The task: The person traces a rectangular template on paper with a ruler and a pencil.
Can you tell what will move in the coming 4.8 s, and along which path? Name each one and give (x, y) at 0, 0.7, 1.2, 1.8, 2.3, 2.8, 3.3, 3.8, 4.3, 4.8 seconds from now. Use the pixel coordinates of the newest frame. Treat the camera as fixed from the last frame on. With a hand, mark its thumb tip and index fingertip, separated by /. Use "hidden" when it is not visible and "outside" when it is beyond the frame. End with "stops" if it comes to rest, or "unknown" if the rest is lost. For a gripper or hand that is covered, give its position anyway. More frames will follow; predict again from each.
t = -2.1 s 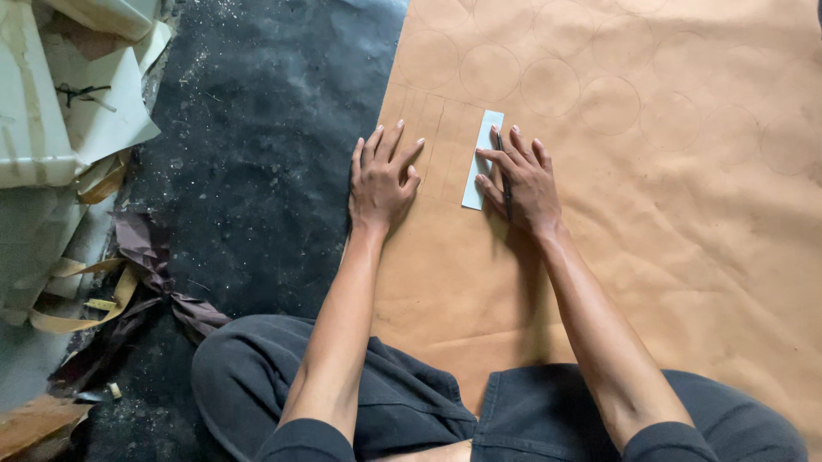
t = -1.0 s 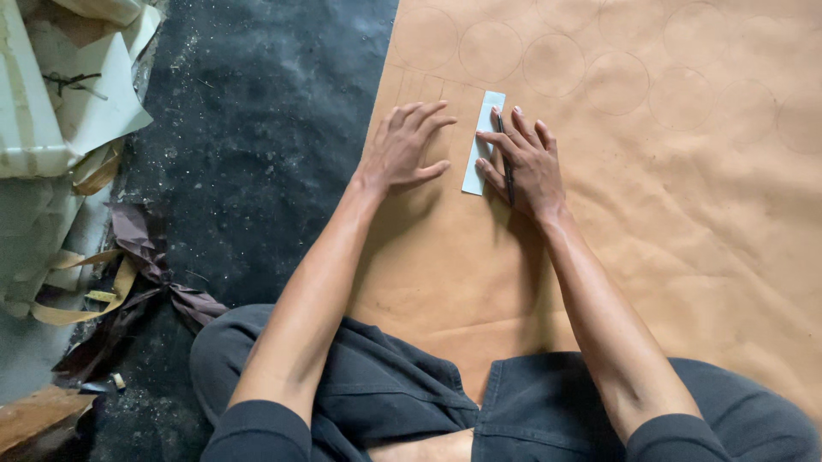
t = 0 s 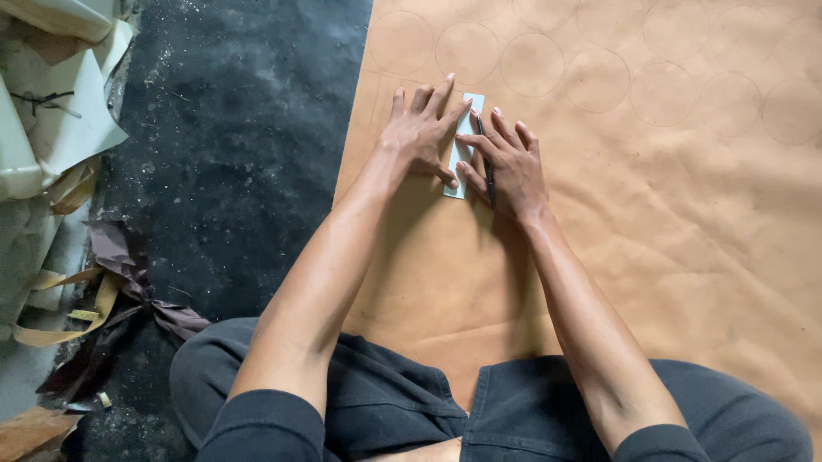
black pencil: (487, 163) (523, 170) (505, 213) (487, 213) (487, 215) (489, 213) (492, 215) (499, 213) (502, 214) (489, 187)
right hand: (460, 163)/(461, 142) (504, 139)/(490, 124) (476, 209)/(478, 206) (464, 204)/(464, 208) (464, 203)/(464, 208) (464, 204)/(467, 209) (470, 207)/(475, 212) (478, 205)/(483, 209) (481, 205)/(486, 210) (462, 186)/(477, 160)

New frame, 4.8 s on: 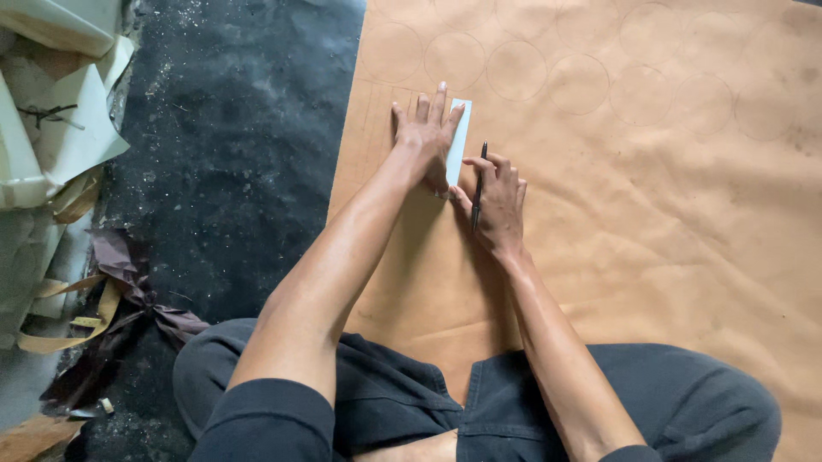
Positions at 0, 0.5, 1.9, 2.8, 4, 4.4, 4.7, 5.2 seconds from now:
black pencil: (479, 187) (479, 184) (510, 143) (497, 131) (487, 136) (485, 166) (479, 172) (475, 221)
left hand: (448, 199)/(459, 102) (447, 198)/(463, 103) (446, 202)/(467, 110) (436, 142)/(470, 110) (437, 137)/(468, 111) (438, 157)/(470, 108) (446, 204)/(467, 104) (445, 203)/(469, 102)
right hand: (453, 188)/(467, 162) (453, 189)/(469, 159) (495, 118)/(478, 108) (482, 115)/(481, 117) (475, 125)/(478, 127) (471, 152)/(475, 156) (467, 157)/(473, 164) (460, 205)/(466, 211)

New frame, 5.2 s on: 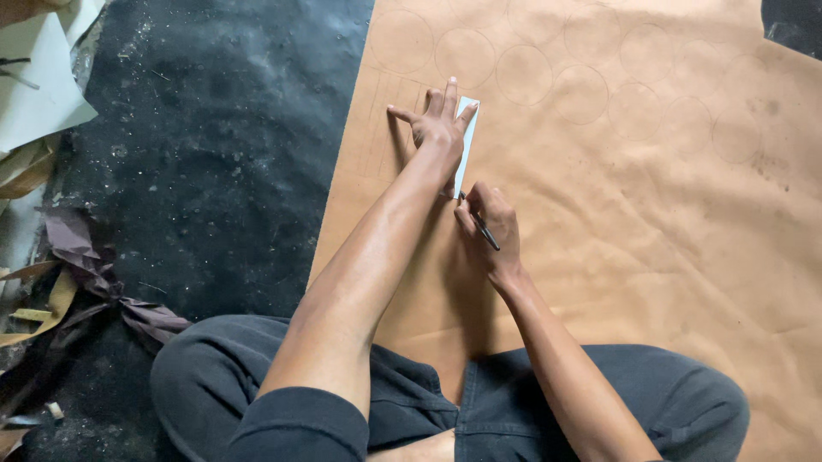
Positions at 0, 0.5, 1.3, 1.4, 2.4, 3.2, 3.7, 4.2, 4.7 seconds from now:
black pencil: (480, 223) (483, 225) (499, 202) (507, 180) (501, 132) (477, 229) (513, 171) (515, 75) (511, 70)
left hand: (445, 203)/(476, 102) (447, 203)/(476, 101) (447, 206)/(475, 102) (448, 206)/(474, 102) (447, 196)/(474, 102) (446, 202)/(476, 100) (446, 177)/(478, 108) (444, 152)/(477, 110) (451, 199)/(474, 98)
right hand: (466, 205)/(472, 212) (467, 208)/(474, 215) (482, 182)/(485, 187) (490, 162)/(492, 168) (486, 115)/(491, 125) (465, 209)/(472, 215) (500, 154)/(505, 144) (482, 82)/(483, 83) (483, 84)/(488, 88)

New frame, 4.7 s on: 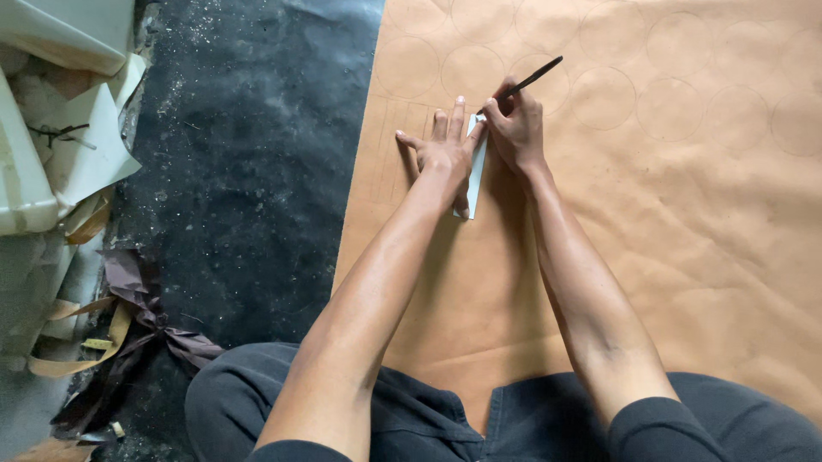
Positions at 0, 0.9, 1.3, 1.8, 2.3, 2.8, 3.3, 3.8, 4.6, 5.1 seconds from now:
white rectangular template strip: (477, 167) (476, 167) (478, 168) (478, 168) (477, 167) (476, 168) (492, 183) (499, 174) stops
black pencil: (519, 86) (523, 88) (525, 91) (533, 87) (538, 89) (555, 111) (509, 207) (513, 200) stops
left hand: (467, 222)/(484, 117) (467, 222)/(486, 118) (464, 219)/(485, 120) (467, 223)/(487, 118) (467, 223)/(487, 119) (465, 223)/(488, 124) (484, 227)/(508, 135) (434, 202)/(436, 170) stops
right hand: (492, 102)/(497, 106) (495, 104)/(499, 107) (497, 104)/(502, 109) (506, 105)/(512, 109) (508, 102)/(512, 107) (530, 101)/(525, 93) (496, 201)/(493, 179) (493, 196)/(492, 172) stops

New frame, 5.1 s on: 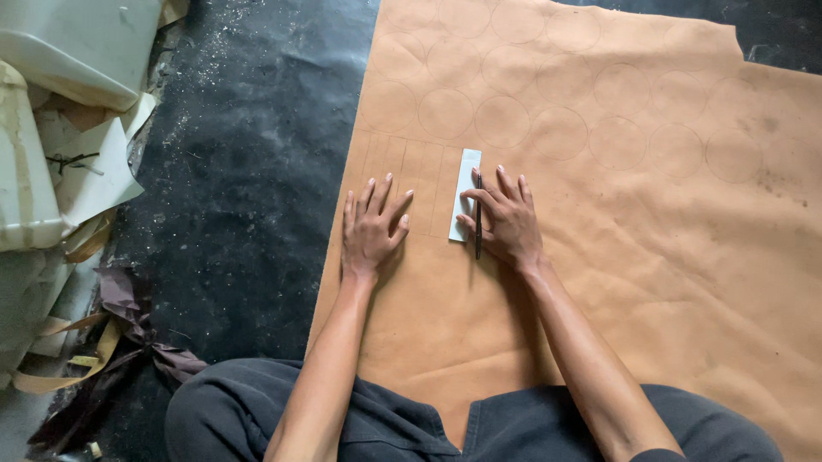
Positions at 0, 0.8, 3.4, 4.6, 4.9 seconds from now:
black pencil: (478, 217) (569, 235) hidden (491, 191) (493, 195)
left hand: (407, 217)/(413, 194) (390, 207)/(402, 192) (302, 324)/(325, 302) (461, 224)/(469, 150) (465, 234)/(474, 161)
right hand: (460, 217)/(464, 196) (558, 216)/(546, 205) outside (468, 199)/(468, 170) (469, 200)/(471, 173)

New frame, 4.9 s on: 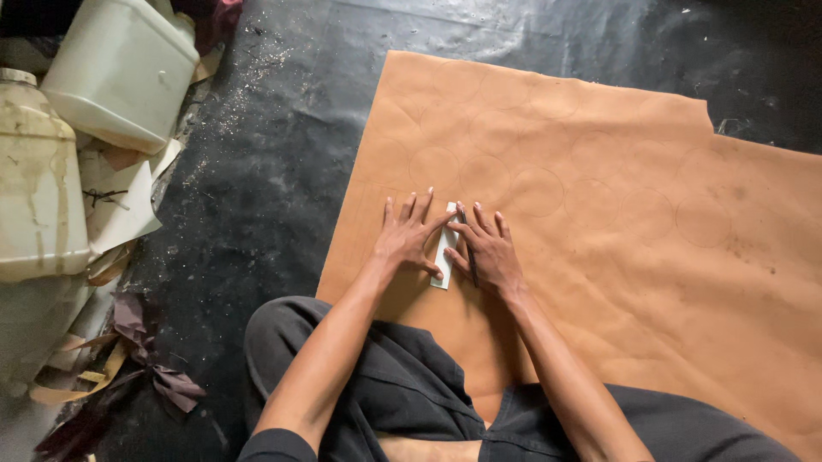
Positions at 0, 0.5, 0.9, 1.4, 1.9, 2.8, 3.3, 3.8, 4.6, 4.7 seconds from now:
black pencil: (469, 248) (467, 249) (469, 249) (468, 250) (502, 220) (482, 182) (481, 183) (482, 183) (487, 184) (489, 184)
right hand: (447, 250)/(449, 227) (446, 251)/(449, 228) (446, 251)/(448, 227) (446, 251)/(448, 228) (492, 202)/(479, 182) (460, 194)/(458, 192) (461, 194)/(459, 193) (463, 193)/(461, 192) stops

